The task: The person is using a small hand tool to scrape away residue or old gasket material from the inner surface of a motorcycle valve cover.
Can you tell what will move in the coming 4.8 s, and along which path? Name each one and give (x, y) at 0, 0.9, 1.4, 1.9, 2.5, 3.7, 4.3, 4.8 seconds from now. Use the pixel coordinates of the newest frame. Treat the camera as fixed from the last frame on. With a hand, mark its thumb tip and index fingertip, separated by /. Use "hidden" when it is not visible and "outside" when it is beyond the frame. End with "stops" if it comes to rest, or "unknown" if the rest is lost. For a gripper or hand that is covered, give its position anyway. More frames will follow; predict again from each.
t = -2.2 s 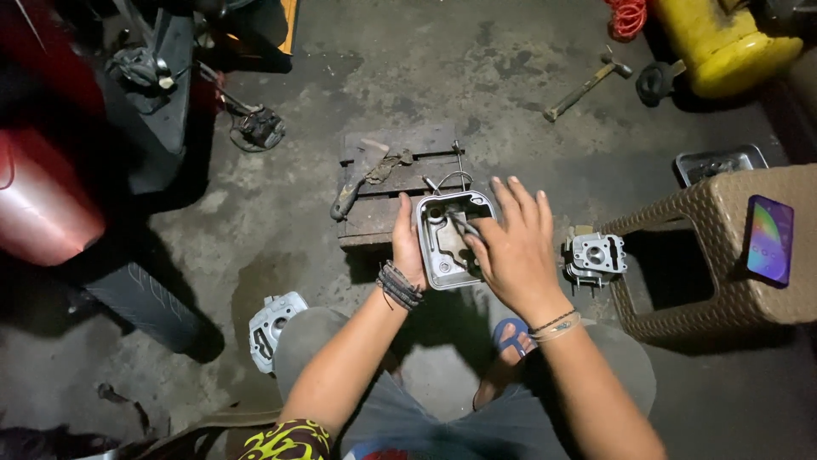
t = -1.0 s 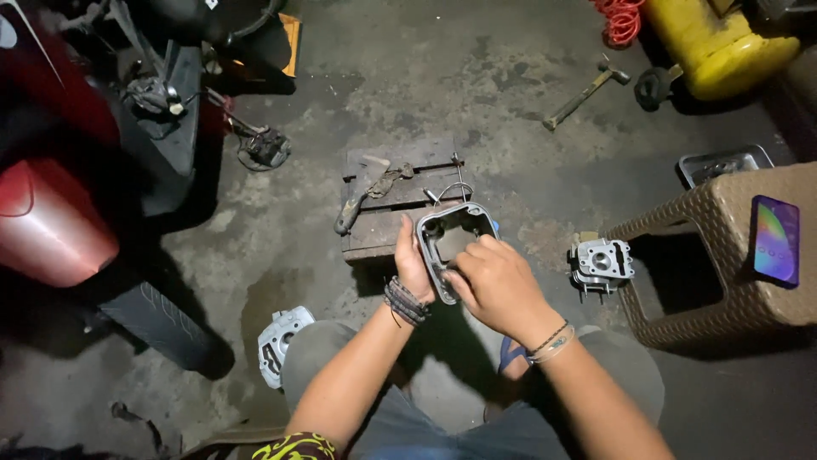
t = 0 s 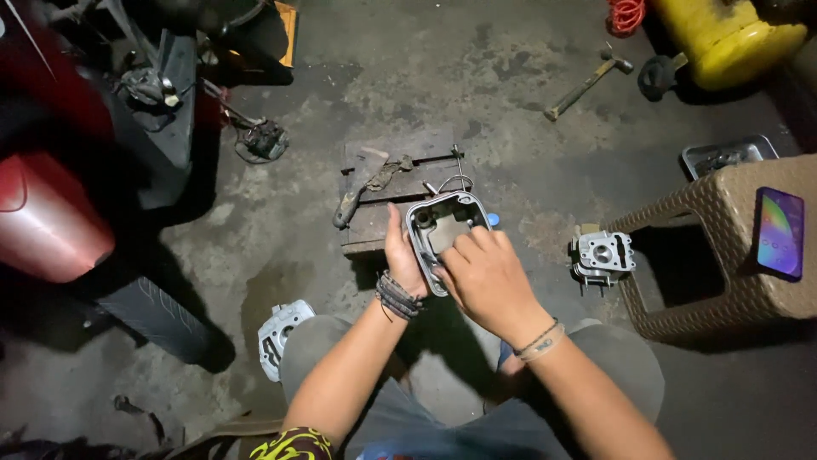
small dark scraping tool: (437, 261) (436, 261) (439, 262) (442, 262) (442, 252) (445, 244) (449, 262) (441, 255)
left hand: (387, 207)/(440, 208) (396, 212)/(438, 201) (396, 199)/(452, 196) (386, 203)/(445, 206) (396, 200)/(440, 197) (406, 202)/(454, 203) (369, 202)/(425, 188) (394, 198)/(451, 196)
right hand: (438, 267)/(450, 263) (435, 265)/(451, 269) (443, 265)/(461, 274) (448, 268)/(459, 274) (453, 253)/(462, 258) (444, 255)/(450, 253) (445, 267)/(465, 276) (447, 257)/(463, 265)

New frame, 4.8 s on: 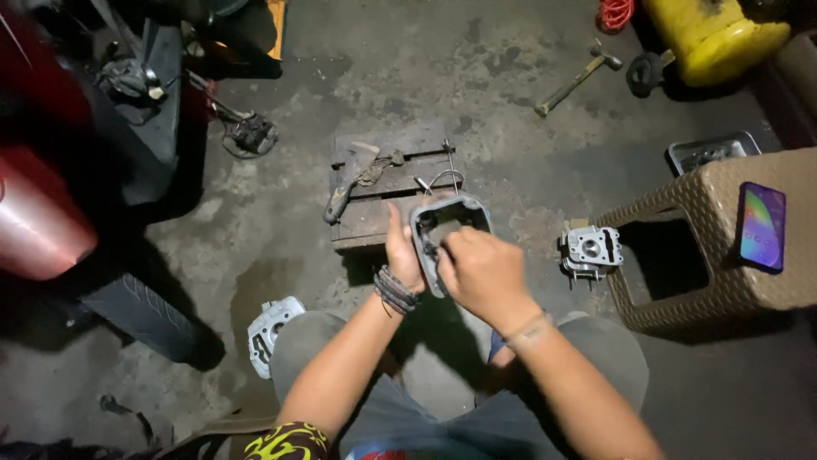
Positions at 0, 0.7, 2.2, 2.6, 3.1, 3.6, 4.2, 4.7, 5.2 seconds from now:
small dark scraping tool: (434, 248) (430, 247) (451, 242) (449, 241) (444, 240) (447, 253) (448, 250) (442, 248) (442, 251)
left hand: (386, 191)/(443, 189) (384, 203)/(436, 199) (399, 191)/(438, 190) (425, 202)/(456, 207) (407, 200)/(441, 202) (411, 196)/(433, 196) (403, 194)/(435, 196) (409, 207)/(440, 208) (405, 207)/(438, 211)
right hand: (439, 250)/(456, 258) (434, 250)/(445, 253) (458, 247)/(462, 240) (451, 250)/(453, 245) (447, 248)/(453, 245) (452, 261)/(466, 261) (447, 253)/(454, 250) (440, 257)/(448, 252) (442, 259)/(450, 255)

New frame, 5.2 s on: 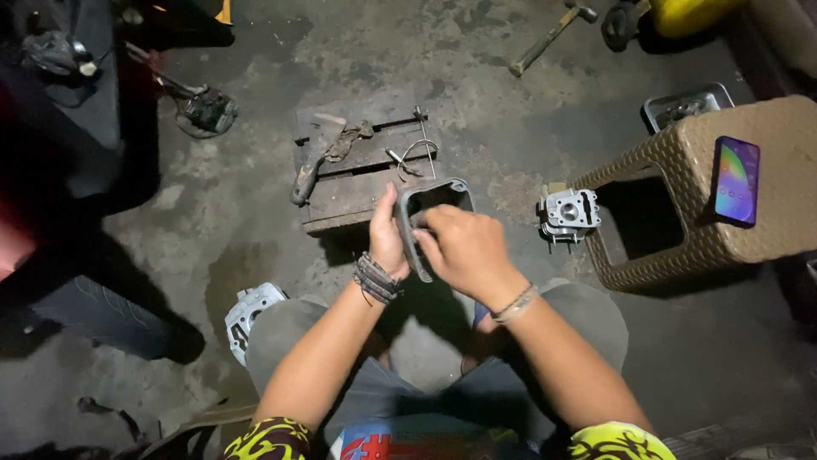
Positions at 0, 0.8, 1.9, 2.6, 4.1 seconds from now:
silver metal valve cover: (435, 224) (444, 231) (433, 222) (426, 217) (452, 231)
small dark scraping tool: (420, 229) (421, 230) (426, 230) (449, 222) (509, 171)
left hand: (381, 183)/(417, 186) (400, 188)/(437, 187) (388, 180)/(422, 183) (376, 166)/(436, 170) (476, 268)/(476, 208)
right hand: (420, 236)/(429, 232) (427, 232)/(435, 237) (434, 233)/(443, 237) (453, 227)/(458, 221) (538, 144)/(514, 162)

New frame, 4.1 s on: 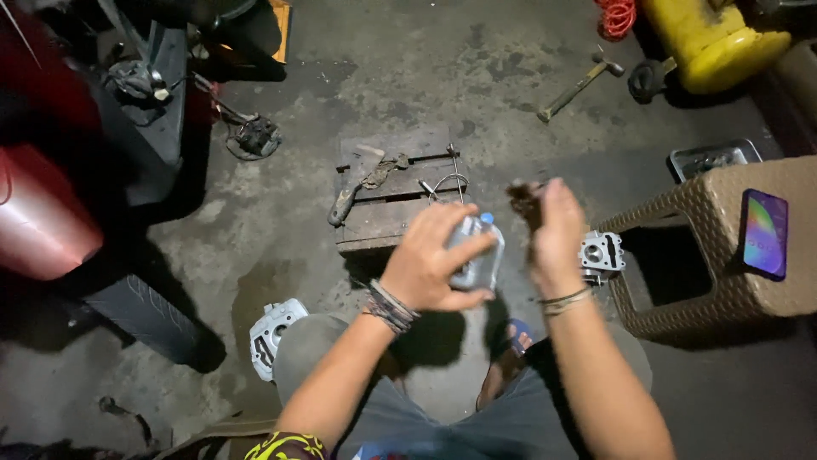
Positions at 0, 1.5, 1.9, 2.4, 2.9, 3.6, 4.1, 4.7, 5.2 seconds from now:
silver metal valve cover: (472, 253) (434, 235) (411, 231) (446, 247) (445, 245) (450, 248) (453, 240) (450, 244) (450, 250)
small dark scraping tool: (526, 202) (523, 219) (471, 234) (433, 265) (437, 264) (434, 245) (447, 252) (439, 239) (459, 230)
left hand: (494, 290)/(496, 233) (423, 224)/(409, 170) (361, 198)/(395, 186) (402, 201)/(435, 201) (402, 203)/(430, 204) (407, 210)/(437, 218) (407, 208)/(435, 210) (403, 197)/(431, 203) (406, 204)/(435, 203)
right hand: (554, 178)/(531, 194) (543, 193)/(524, 209) (480, 238)/(475, 234) (445, 285)/(447, 285) (446, 277)/(457, 282) (448, 261)/(451, 258) (451, 257)/(461, 262) (449, 242)/(450, 238) (466, 238)/(464, 234)

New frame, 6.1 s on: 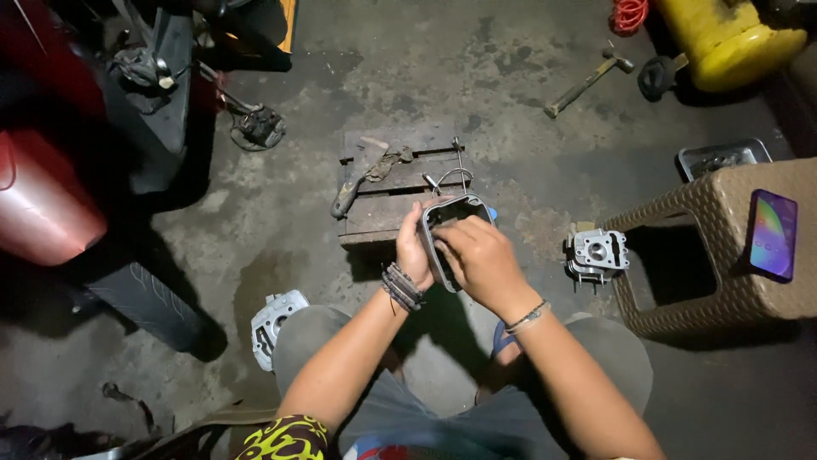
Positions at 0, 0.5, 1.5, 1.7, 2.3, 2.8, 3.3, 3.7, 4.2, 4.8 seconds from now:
small dark scraping tool: (438, 234) (434, 237) (438, 230) (437, 231) (437, 233) (453, 225) (470, 217) (440, 231) (442, 234) (445, 237)
left hand: (415, 202)/(443, 192) (408, 205)/(439, 200) (406, 197)/(435, 192) (415, 202)/(440, 192) (401, 196)/(428, 185) (433, 209)/(454, 197) (398, 195)/(429, 185) (404, 197)/(432, 189) (417, 205)/(442, 204) (417, 211)/(446, 213)
right hand: (437, 242)/(437, 236) (441, 246)/(438, 242) (444, 234)/(440, 231) (446, 233)/(439, 232) (439, 240)/(435, 239) (450, 232)/(449, 231) (488, 214)/(473, 213) (451, 232)/(444, 234) (440, 243)/(440, 243) (447, 239)/(446, 233)

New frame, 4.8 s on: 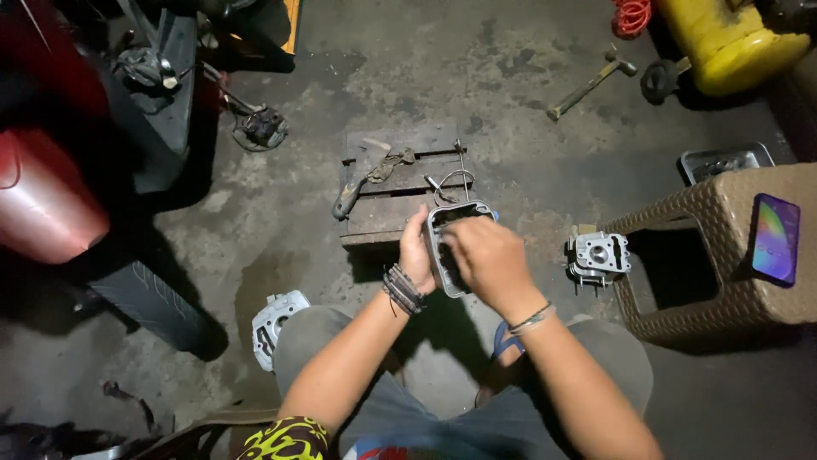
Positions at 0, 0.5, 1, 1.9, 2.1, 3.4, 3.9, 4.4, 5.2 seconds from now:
silver metal valve cover: (461, 248) (445, 238) (454, 247) (449, 239) (439, 227) (455, 239) (456, 240) (457, 244) (458, 247)
small dark scraping tool: (446, 236) (471, 224) (443, 247) (429, 251) (441, 248) (478, 230) (466, 223) (446, 230) (443, 232)
left hand: (418, 210)/(447, 213) (404, 197)/(438, 200) (413, 204)/(443, 211) (408, 199)/(439, 208) (395, 194)/(427, 197) (415, 197)/(448, 208) (414, 206)/(448, 211) stops
right hand: (448, 238)/(447, 232) (489, 219)/(478, 224) (448, 247)/(444, 252) (431, 257)/(429, 252) (449, 246)/(446, 246) (482, 218)/(484, 218) (468, 227)/(470, 221) (450, 238)/(451, 236) (445, 241)/(442, 241)

